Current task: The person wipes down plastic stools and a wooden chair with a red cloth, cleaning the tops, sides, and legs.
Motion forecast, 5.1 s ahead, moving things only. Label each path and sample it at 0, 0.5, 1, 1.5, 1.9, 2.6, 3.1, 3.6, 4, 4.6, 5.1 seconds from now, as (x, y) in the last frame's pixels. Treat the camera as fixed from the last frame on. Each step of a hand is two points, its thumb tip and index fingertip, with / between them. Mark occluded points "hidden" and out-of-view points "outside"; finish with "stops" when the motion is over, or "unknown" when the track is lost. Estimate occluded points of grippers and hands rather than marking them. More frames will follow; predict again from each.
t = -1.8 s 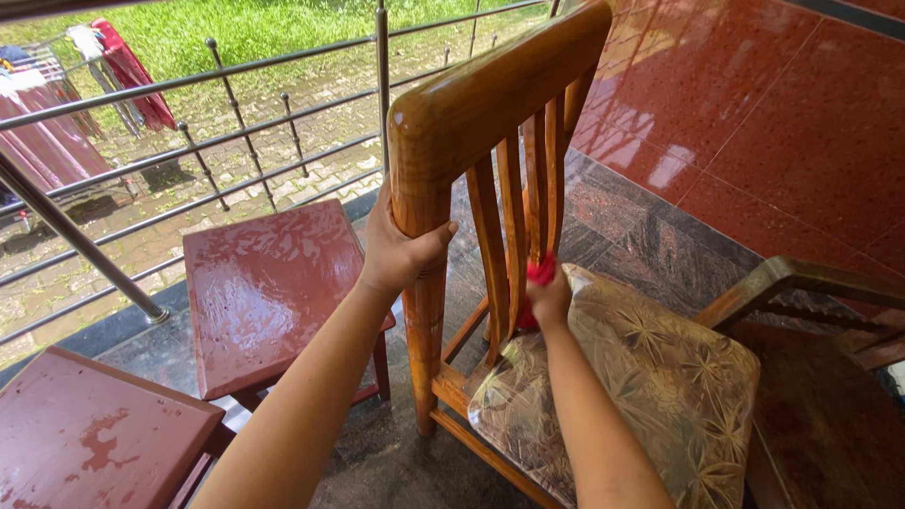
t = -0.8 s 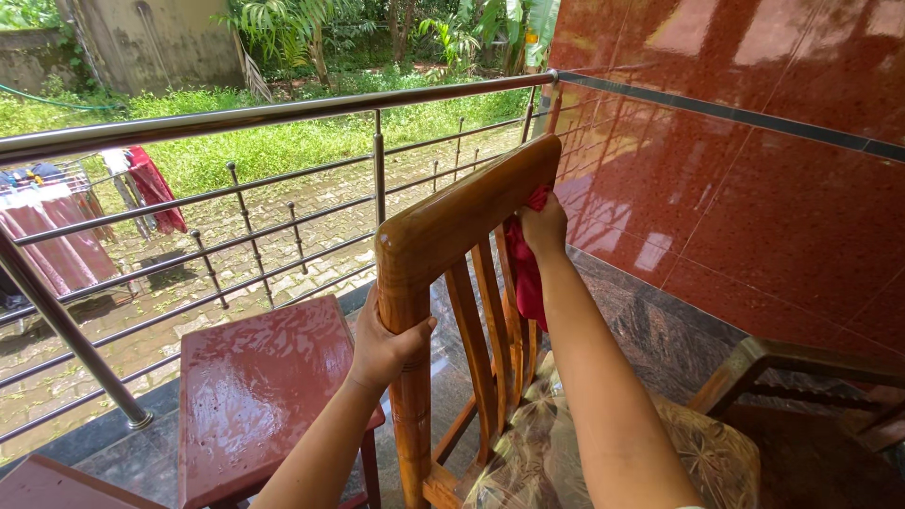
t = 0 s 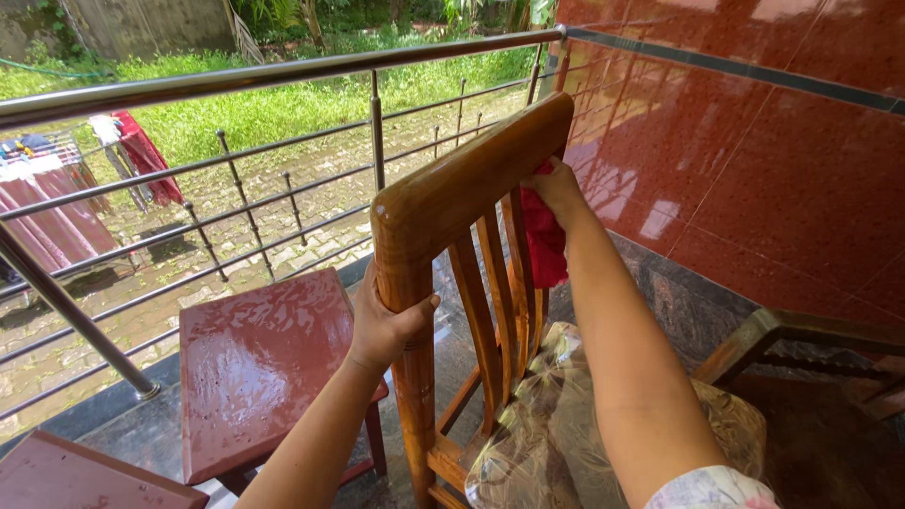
red cloth: (543, 235) (556, 275) (537, 250) (555, 333) (555, 355) (466, 421) (445, 445) (410, 458) outside outside outside
wooden chair with patterned cushion: (530, 382) (534, 368) (548, 369) (538, 391) (542, 410) (530, 432) (524, 411) (544, 420) (556, 408) outside outside
left hand: (431, 298)/(407, 251) (437, 295)/(414, 249) (440, 297)/(421, 255) (445, 300)/(424, 252) (444, 299)/(419, 251) (470, 313)/(446, 262) (471, 309)/(446, 263) (447, 388)/(444, 351) (450, 386)/(438, 364) outside/(435, 499) outside
right hand: (521, 178)/(523, 158) (534, 234)/(533, 219) (537, 215)/(549, 201) (547, 307)/(556, 285) (550, 344)/(567, 336) (434, 435)/(464, 399) (416, 475)/(431, 449) (396, 469)/(442, 424) outside/(479, 501) outside outside

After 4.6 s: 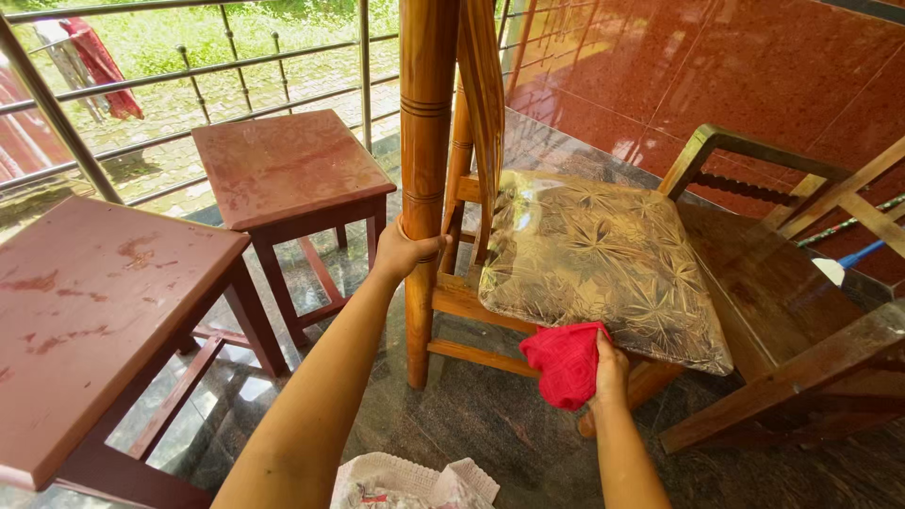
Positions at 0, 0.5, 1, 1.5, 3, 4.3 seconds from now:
red cloth: (566, 362) (614, 382) (584, 251) (450, 267) (451, 372) (476, 331)
wooden chair with patterned cushion: (530, 247) (534, 254) (544, 192) (551, 194) (541, 214) (571, 208)
left hand: (448, 236)/(434, 218) (463, 256)/(441, 242) (469, 134)/(450, 113) (476, 142)/(453, 124) (469, 161)/(436, 154) (495, 205)/(462, 207)
right hand: (603, 332)/(589, 335) (652, 343)/(633, 342) (632, 229)/(626, 229) (411, 299)/(413, 264) (432, 389)/(418, 371) (476, 341)/(481, 305)

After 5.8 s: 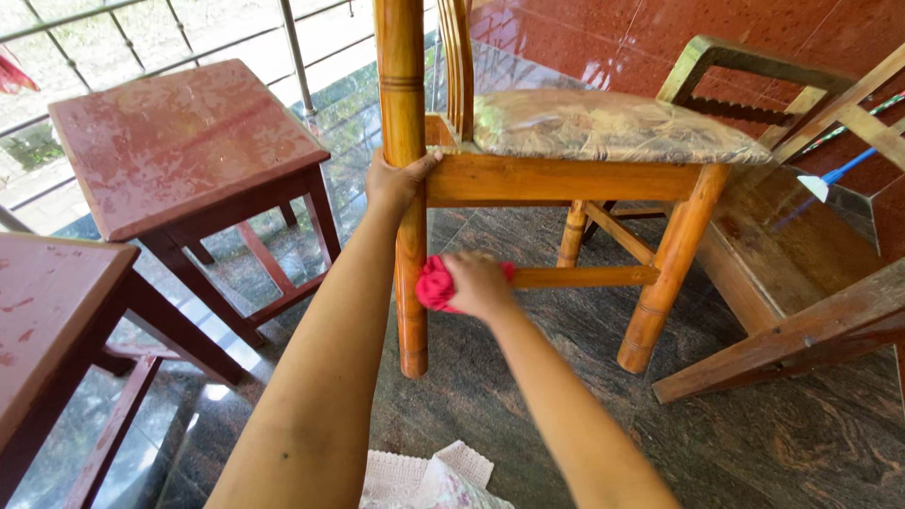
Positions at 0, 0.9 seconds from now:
red cloth: (444, 284) (569, 270)
wooden chair with patterned cushion: (530, 141) (515, 129)
left hand: (439, 156)/(407, 150) (422, 139)/(390, 136)
right hand: (439, 295)/(443, 259) (563, 282)/(573, 246)

